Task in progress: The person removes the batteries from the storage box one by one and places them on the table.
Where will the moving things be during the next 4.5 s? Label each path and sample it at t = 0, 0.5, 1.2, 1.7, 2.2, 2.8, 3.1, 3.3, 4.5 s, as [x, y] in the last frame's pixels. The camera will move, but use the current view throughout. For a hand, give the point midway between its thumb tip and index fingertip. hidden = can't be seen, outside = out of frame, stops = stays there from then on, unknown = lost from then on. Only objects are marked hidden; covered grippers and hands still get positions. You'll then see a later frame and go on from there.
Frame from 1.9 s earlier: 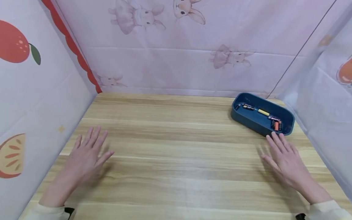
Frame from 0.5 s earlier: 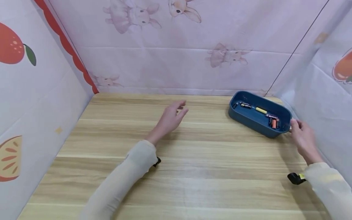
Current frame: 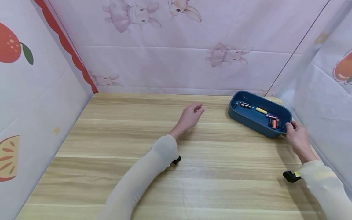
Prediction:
dark blue storage box: [260, 114] [253, 117] [234, 121] [226, 124] [220, 127] [211, 133] [206, 137] [203, 139] [193, 147]
left hand: [201, 106] [204, 110] [201, 109] [195, 113] [188, 117] [178, 125] [173, 130] [170, 132] [157, 139]
right hand: [284, 122] [279, 122] [259, 124] [252, 126] [245, 129] [237, 132] [233, 136] [230, 138] [221, 144]

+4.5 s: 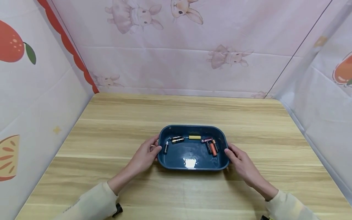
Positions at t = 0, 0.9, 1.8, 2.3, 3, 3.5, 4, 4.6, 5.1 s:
black battery with silver tip: [166, 147] [166, 147] [166, 147] [166, 147] [166, 147] [165, 146] [163, 145] [193, 120] [228, 86]
right hand: [221, 145] [222, 143] [213, 132] [189, 140] [165, 146] [162, 147] [159, 146] [189, 123] [223, 88]

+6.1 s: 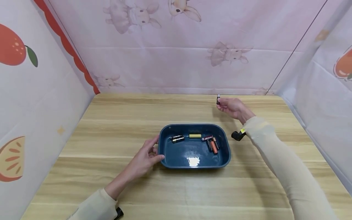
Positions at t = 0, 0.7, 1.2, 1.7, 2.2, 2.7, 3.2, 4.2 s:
black battery with silver tip: [218, 100] [215, 108] stops
right hand: [215, 100] [211, 108] [211, 110] [211, 110] [211, 108] [218, 98] [207, 111] [180, 133]

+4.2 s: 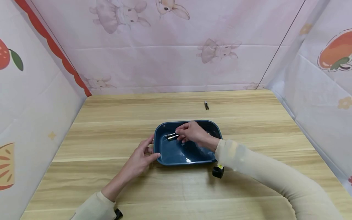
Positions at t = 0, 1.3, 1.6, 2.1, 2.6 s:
black and gold battery: [173, 137] [173, 139] [174, 139] [185, 115] [216, 71]
right hand: [173, 131] [173, 143] [174, 143] [185, 119] [213, 79]

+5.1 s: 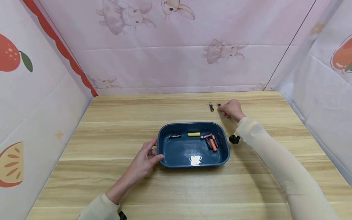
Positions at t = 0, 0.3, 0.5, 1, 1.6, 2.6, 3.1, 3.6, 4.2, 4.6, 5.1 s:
right hand: [217, 111] [216, 111] [216, 111] [217, 110] [216, 108] [206, 98] [186, 124] [176, 133] [173, 137] [172, 142] [171, 142]

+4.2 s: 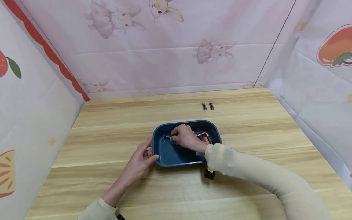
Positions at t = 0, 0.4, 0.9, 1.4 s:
black battery with white lettering: [168, 137] [166, 140] [164, 139] [176, 100]
right hand: [168, 137] [166, 142] [165, 143] [177, 105]

